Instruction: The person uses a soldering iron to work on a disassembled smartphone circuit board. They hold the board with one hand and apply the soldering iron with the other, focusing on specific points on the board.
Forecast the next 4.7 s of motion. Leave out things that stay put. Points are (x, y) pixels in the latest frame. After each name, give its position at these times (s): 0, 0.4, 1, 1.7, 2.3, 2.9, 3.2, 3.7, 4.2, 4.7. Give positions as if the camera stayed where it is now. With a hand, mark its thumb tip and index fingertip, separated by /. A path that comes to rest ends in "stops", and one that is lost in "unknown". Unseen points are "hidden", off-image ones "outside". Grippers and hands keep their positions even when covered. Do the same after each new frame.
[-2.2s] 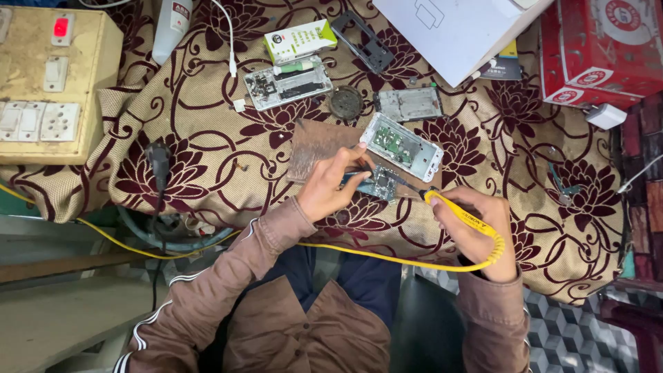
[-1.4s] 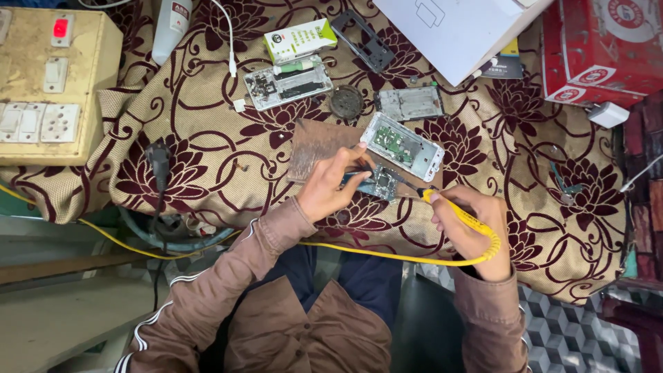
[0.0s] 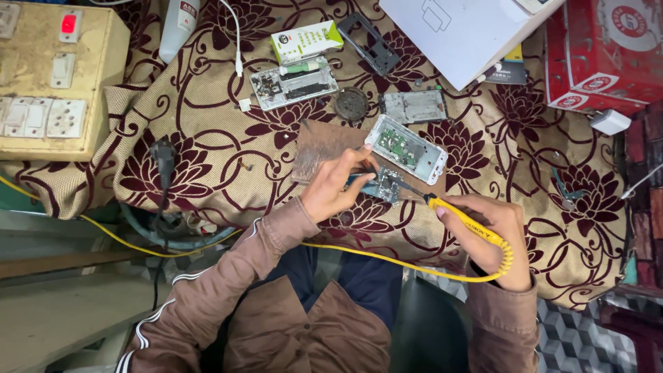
right hand: (443, 213)/(445, 200) (441, 214)/(443, 201) (440, 216)/(443, 202) (449, 200)/(444, 213) (446, 206)/(441, 210) (439, 203)/(435, 213) (454, 204)/(448, 206) (456, 205)/(450, 207) (453, 203)/(446, 206) (442, 211)/(443, 211)

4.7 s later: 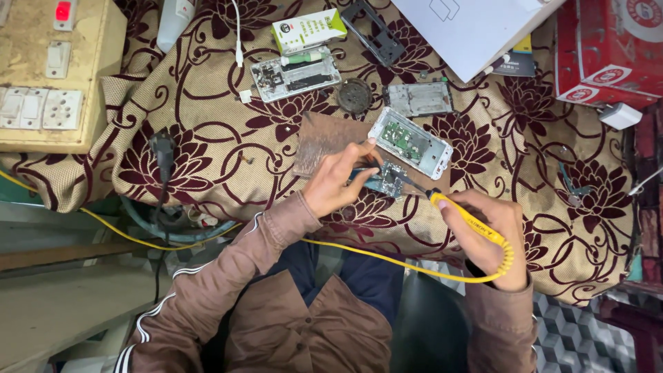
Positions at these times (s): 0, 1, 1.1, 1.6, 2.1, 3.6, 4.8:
right hand: (446, 207)/(447, 207) (432, 211)/(435, 205) (430, 211)/(433, 202) (437, 201)/(446, 221) (434, 211)/(436, 206) (450, 197)/(446, 207) (443, 199)/(441, 209)

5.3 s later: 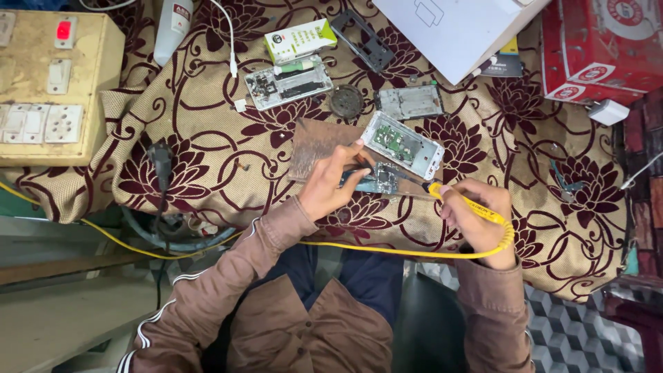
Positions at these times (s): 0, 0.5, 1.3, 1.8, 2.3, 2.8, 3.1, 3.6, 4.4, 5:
yellow soldering iron: (452, 197) (456, 197) (482, 188) (476, 186) (475, 189) (474, 189) (473, 191) (473, 193) (458, 203) (452, 203)
right hand: (445, 191)/(442, 202) (453, 190)/(447, 201) (481, 178)/(473, 186) (473, 178)/(466, 185) (471, 180)/(465, 188) (469, 182)/(465, 187) (467, 186)/(464, 188) (466, 188)/(464, 191) (455, 199)/(451, 201) (446, 200)/(442, 202)

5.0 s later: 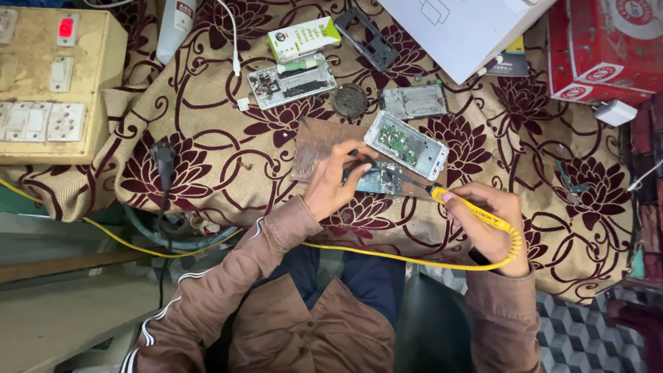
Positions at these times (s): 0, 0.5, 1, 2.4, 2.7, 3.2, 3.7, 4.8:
yellow soldering iron: (455, 202) (453, 201) (447, 205) (432, 213) (434, 212) (436, 208) stops
left hand: (366, 166)/(362, 144) (367, 164)/(365, 147) (371, 160)/(374, 141) (366, 163)/(380, 140) (367, 159)/(374, 136) (351, 148)/(356, 133) (347, 154)/(351, 137) (346, 158)/(349, 133)
right hand: (449, 200)/(445, 201) (447, 202)/(445, 201) (441, 202)/(442, 206) (419, 212)/(424, 211) (423, 211)/(425, 208) (426, 205)/(428, 203) (430, 201)/(433, 206) (427, 200)/(431, 208)

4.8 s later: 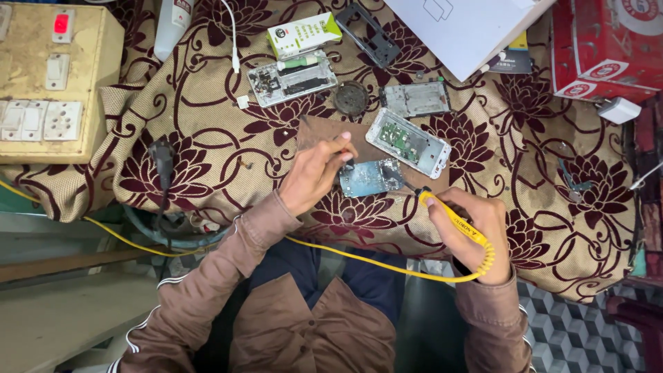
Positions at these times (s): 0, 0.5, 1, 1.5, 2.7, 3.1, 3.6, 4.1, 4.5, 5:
right hand: (428, 204)/(432, 212) (423, 218)/(420, 205) (427, 219)/(430, 212) (425, 214)/(427, 214) (422, 219)/(427, 210) (422, 216)/(426, 215) (422, 214)/(425, 215) (424, 213)/(428, 219) (431, 221)/(427, 204) (425, 213)/(427, 214)

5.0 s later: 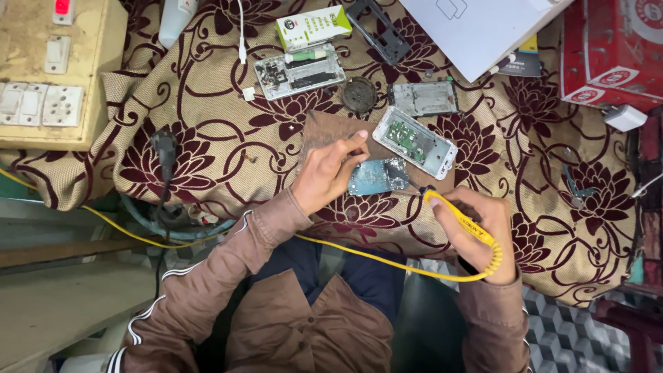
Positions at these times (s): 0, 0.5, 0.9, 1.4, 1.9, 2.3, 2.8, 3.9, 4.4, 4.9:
yellow soldering iron: (444, 206) (469, 207) (464, 205) (465, 206) (467, 206) (465, 211) (462, 214) (454, 214) (453, 209) (444, 211)
right hand: (434, 213)/(435, 214) (463, 211)/(462, 202) (451, 215)/(455, 192) (463, 200)/(465, 196) (466, 200)/(467, 200) (464, 207)/(466, 206) (456, 211)/(461, 208) (446, 214)/(454, 205) (450, 200)/(454, 204) (437, 210)/(445, 203)

